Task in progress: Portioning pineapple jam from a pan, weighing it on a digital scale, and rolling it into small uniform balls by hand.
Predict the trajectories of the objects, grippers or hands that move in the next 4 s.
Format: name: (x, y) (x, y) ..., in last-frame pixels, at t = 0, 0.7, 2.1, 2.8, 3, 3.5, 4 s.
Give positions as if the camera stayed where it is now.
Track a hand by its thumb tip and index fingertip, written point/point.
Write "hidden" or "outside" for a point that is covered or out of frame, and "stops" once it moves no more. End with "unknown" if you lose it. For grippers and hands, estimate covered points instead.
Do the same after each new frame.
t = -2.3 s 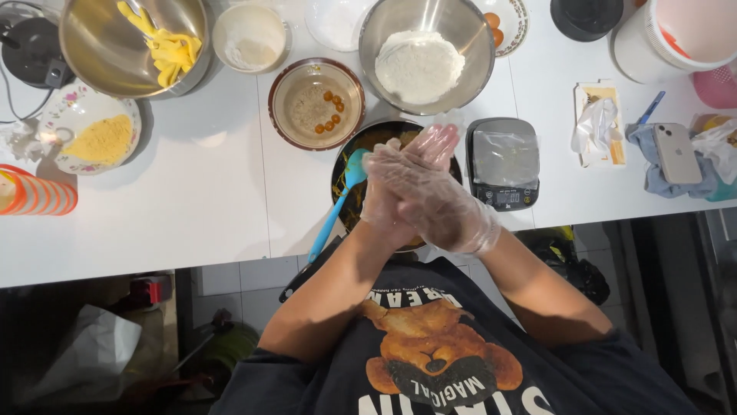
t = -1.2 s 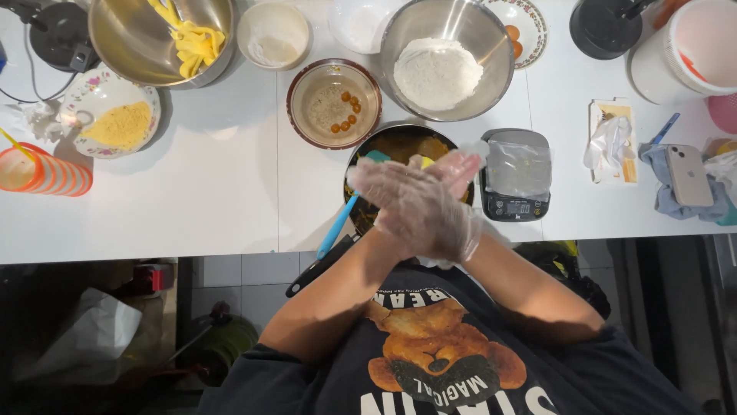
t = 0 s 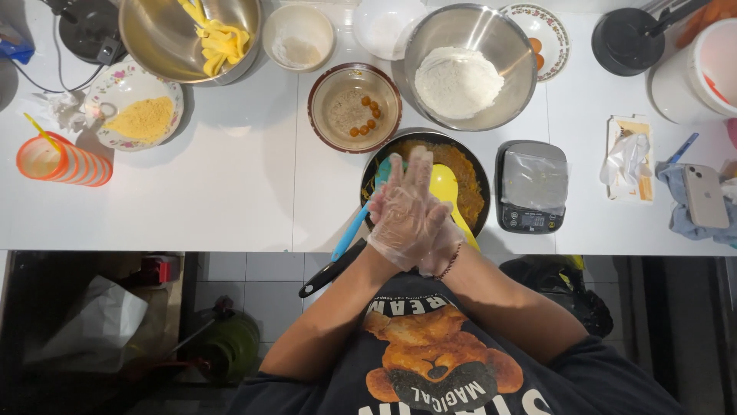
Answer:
left hand: (435, 192)/(399, 172) (142, 278)/(190, 199) (203, 193)/(202, 95) (109, 267)/(131, 87) (84, 228)/(98, 110) (186, 224)/(216, 167) (217, 199)/(256, 167)
right hand: (409, 185)/(398, 184) (346, 99)/(351, 118) (338, 218)/(330, 224) (336, 232)/(323, 233) (404, 178)/(399, 175) (399, 229)/(384, 209) (396, 229)/(388, 220)

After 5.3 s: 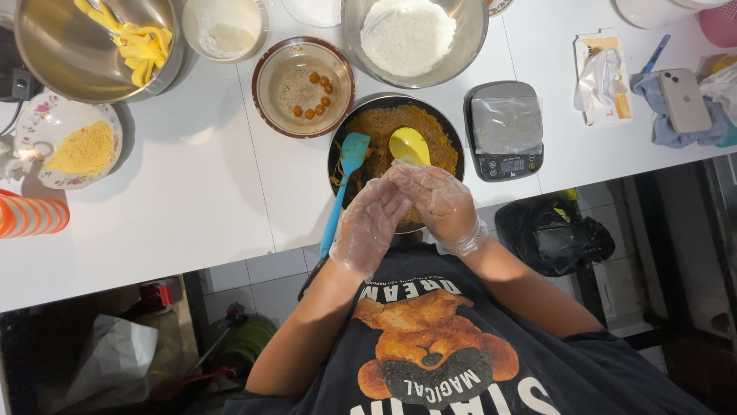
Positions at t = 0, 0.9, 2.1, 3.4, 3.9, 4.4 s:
small pineapple jam ball: hidden (512, 114) (501, 115) (543, 107) (535, 124) hidden
left hand: (372, 184)/(397, 167) (317, 174)/(349, 160) (344, 169)/(366, 158) (511, 162)/(498, 143) (500, 139)/(498, 132) (466, 110)/(504, 105)
right hand: (393, 191)/(396, 176) (512, 123)/(516, 115) (527, 147)/(532, 133) (548, 106)/(543, 101) (537, 125)/(534, 117) (506, 166)/(493, 136)

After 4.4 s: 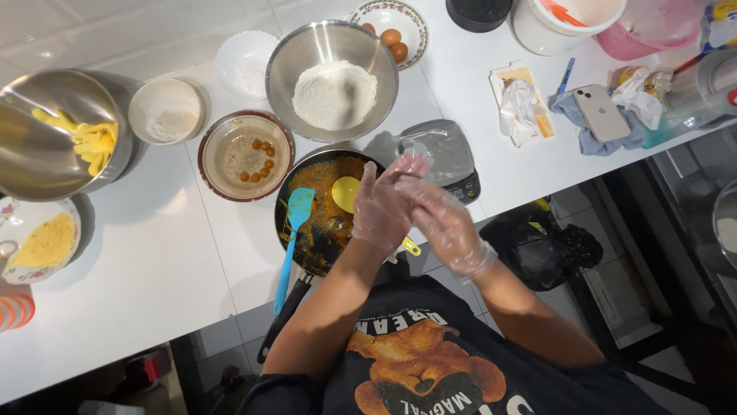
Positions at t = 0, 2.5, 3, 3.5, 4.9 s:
left hand: (376, 161)/(413, 150) (309, 224)/(327, 210) (321, 228)/(347, 219) (277, 213)/(318, 193) (325, 218)/(350, 197)
right hand: (408, 210)/(396, 183) (312, 270)/(281, 214) (304, 294)/(272, 251) (311, 278)/(277, 239) (377, 188)/(300, 201)

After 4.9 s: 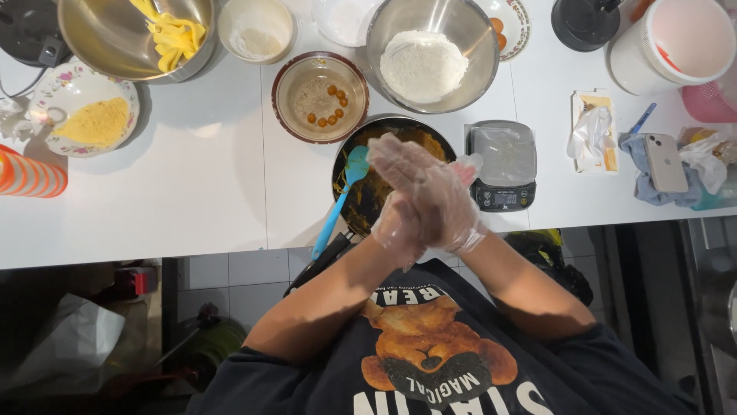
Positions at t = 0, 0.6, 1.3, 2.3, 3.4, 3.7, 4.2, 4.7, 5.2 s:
small pineapple jam ball: hidden (385, 188) (354, 190) hidden (307, 120) stops
small pineapple jam ball: hidden hidden hidden hidden hidden hidden hidden (434, 181) (510, 158)
left hand: (411, 173)/(439, 160) (387, 158)/(410, 140) (229, 165)/(250, 129) (103, 255)/(120, 229) (261, 207)/(251, 167) (261, 211)/(255, 176) (270, 205)/(269, 170) (283, 190)/(288, 158) (319, 181)/(321, 153)
right hand: (477, 157)/(400, 147) (492, 166)/(466, 145) (353, 155)/(338, 169) (289, 109)/(299, 118) (377, 171)/(383, 170) (368, 204)/(366, 190) (369, 198)/(368, 201) (442, 188)/(440, 173) (506, 163)/(508, 157)

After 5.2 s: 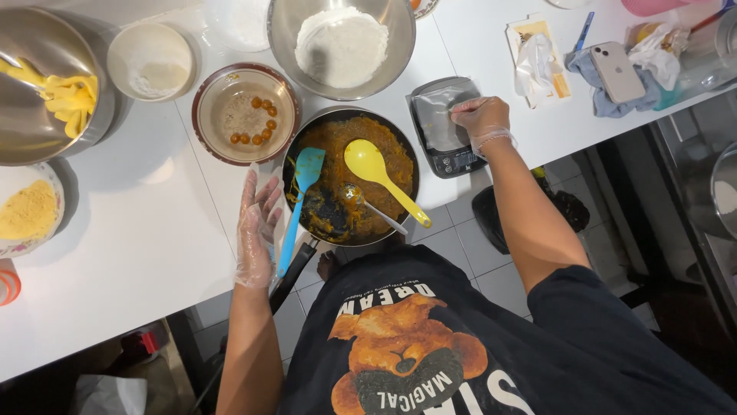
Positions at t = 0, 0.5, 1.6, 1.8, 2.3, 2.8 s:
small pineapple jam ball: (454, 113) (458, 113) (473, 98) (476, 95) (487, 110) (488, 120)
left hand: (251, 209)/(250, 174) (266, 199)/(264, 167) (471, 170)/(453, 131) (473, 166)/(452, 134) (464, 155)/(450, 130) (459, 141)/(453, 121)
right hand: (453, 117)/(454, 110) (517, 91)/(517, 83) (457, 121)/(451, 113) (467, 101)/(469, 87) (490, 107)/(487, 100) (495, 111)/(482, 107)

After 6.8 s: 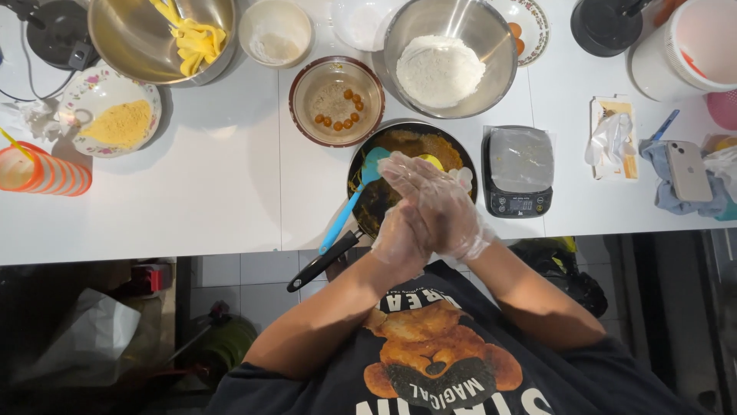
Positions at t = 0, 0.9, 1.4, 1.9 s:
left hand: (422, 198)/(438, 192) (363, 199)/(362, 167) (173, 272)/(182, 254) (173, 256)/(185, 238)
right hand: (397, 216)/(381, 177) (361, 163)/(351, 179) (317, 98)/(319, 106) (345, 111)/(324, 102)

